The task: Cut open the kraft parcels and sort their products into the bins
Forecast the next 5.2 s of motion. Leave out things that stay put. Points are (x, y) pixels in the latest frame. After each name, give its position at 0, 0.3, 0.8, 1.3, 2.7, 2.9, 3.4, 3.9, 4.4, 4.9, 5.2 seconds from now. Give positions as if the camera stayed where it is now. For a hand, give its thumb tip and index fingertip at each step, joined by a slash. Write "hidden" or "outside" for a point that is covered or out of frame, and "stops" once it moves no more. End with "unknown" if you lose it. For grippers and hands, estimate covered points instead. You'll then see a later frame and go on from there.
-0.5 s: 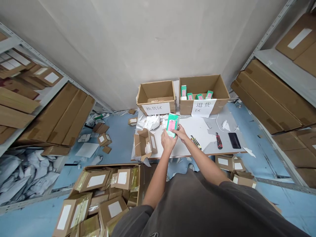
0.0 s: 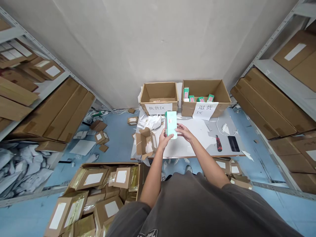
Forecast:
green and pink product box: (171, 124) (173, 126) (174, 129) (174, 127) (176, 139) (174, 139) (175, 139) (174, 137) (173, 138) (172, 136) (172, 135)
light blue tumbler: hidden hidden hidden hidden hidden hidden (175, 138) (174, 137) (173, 137) (175, 126) (177, 122)
left hand: (174, 134)/(170, 127) (175, 135)/(172, 128) (177, 139)/(168, 130) (179, 139)/(168, 128) (174, 139)/(176, 133) (170, 133)/(170, 127) (172, 138)/(173, 138) (176, 141)/(172, 135) (175, 143)/(173, 135) unknown
right hand: (175, 130)/(174, 125) (173, 131)/(173, 128) (174, 133)/(177, 131) (173, 133)/(179, 129) (173, 142)/(176, 137) (173, 143)/(176, 138) (174, 143)/(178, 139) (175, 139)/(175, 134) (175, 141)/(175, 136) (178, 122)/(180, 118) (179, 113)/(177, 109)

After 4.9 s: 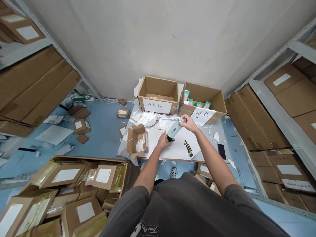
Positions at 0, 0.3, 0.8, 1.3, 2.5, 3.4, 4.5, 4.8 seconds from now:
light blue tumbler: (175, 128) (178, 125) (178, 121) (179, 119) (178, 122) (171, 132) hidden hidden
right hand: (179, 124)/(181, 121) (183, 116)/(181, 111) (180, 121)/(179, 113) (179, 125)/(182, 110) (175, 128)/(181, 113) (170, 134)/(171, 125) (171, 143)/(168, 137) (170, 142)/(167, 137)

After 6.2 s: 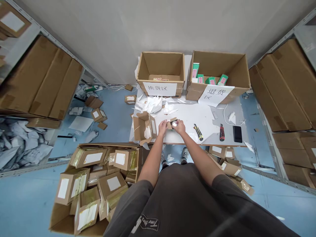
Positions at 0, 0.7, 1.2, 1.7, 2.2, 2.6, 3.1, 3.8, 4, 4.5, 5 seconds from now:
green and pink product box: (173, 124) (173, 123) (174, 124) (175, 125) (175, 124) (176, 124) (175, 125) (175, 123) (174, 114) (192, 103) (210, 71)
left hand: (168, 121)/(167, 120) (173, 124)/(170, 120) (174, 124)/(169, 117) (173, 125)/(173, 122) (176, 128)/(175, 125) (176, 128)/(176, 125) (176, 131)/(173, 119) (173, 124)/(172, 116) (171, 117)/(170, 108) (195, 102)/(191, 86) (225, 63)/(219, 51)
right hand: (174, 126)/(176, 124) (175, 126)/(175, 124) (176, 126)/(180, 124) (178, 127)/(179, 121) (178, 126)/(178, 123) (179, 125)/(179, 123) (178, 131)/(180, 121) (173, 129)/(174, 119) (170, 129)/(172, 117) (190, 112)/(194, 101) (214, 75)/(221, 63)

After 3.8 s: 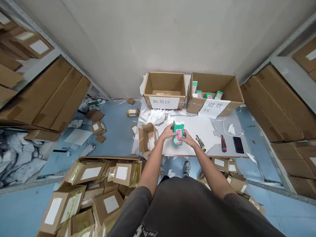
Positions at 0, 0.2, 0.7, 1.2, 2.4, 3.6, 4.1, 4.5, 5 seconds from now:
green and pink product box: (178, 134) (178, 125) (194, 114) (208, 87) (218, 91) stops
open kraft box with paper stuffing: (148, 138) (148, 138) (148, 138) (148, 138) (148, 141) (239, 157) (287, 214) hidden hidden
left hand: (178, 133)/(176, 126) (178, 127)/(176, 119) (199, 113)/(194, 100) (221, 82)/(215, 72) (147, 135)/(145, 125) (227, 177)/(229, 178) (271, 200)/(279, 196) (224, 170)/(226, 159) (124, 219)/(111, 212)
right hand: (178, 139)/(179, 130) (177, 138)/(178, 127) (195, 122)/(197, 113) (212, 90)/(217, 81) (153, 129)/(152, 119) (235, 182)/(237, 182) (284, 212)/(295, 208) (253, 172)/(258, 162) (152, 185)/(147, 174)

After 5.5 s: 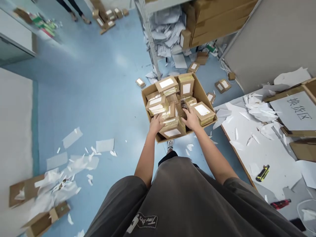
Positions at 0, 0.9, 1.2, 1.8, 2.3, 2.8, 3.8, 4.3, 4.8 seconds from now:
taped kraft parcel with white label: (170, 123) (180, 109) (219, 103) (274, 141) (266, 140) (259, 139) (271, 144) (278, 138) (259, 144)
left hand: (164, 124)/(162, 114) (172, 118)/(171, 112) (206, 108)/(208, 102) (259, 135)/(264, 133) (256, 139)/(263, 133) (245, 140)/(254, 138) (274, 137)/(275, 130) (264, 137)/(271, 136) (262, 140)/(267, 138)
right hand: (182, 118)/(182, 109) (189, 118)/(189, 113) (224, 118)/(227, 113) (269, 152)/(270, 150) (262, 154)/(270, 148) (246, 146)/(251, 143) (278, 150)/(284, 145) (271, 148)/(270, 143) (271, 149)/(270, 143)

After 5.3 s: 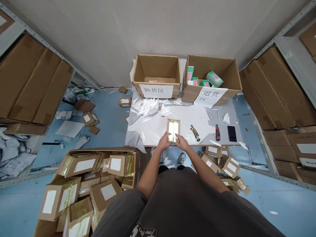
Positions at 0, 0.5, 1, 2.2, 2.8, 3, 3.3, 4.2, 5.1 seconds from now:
left hand: (169, 143)/(172, 134) (171, 125)/(169, 121) (173, 140)/(174, 131) (174, 140)/(171, 131) (168, 140)/(167, 130) (170, 138)/(166, 128) (169, 139)/(163, 131) stops
right hand: (177, 144)/(176, 134) (181, 126)/(178, 121) (182, 139)/(179, 130) (179, 138)/(176, 132) (177, 138)/(176, 131) (176, 137)/(174, 130) (174, 140)/(170, 135) (177, 140)/(175, 133) (172, 144)/(167, 138)

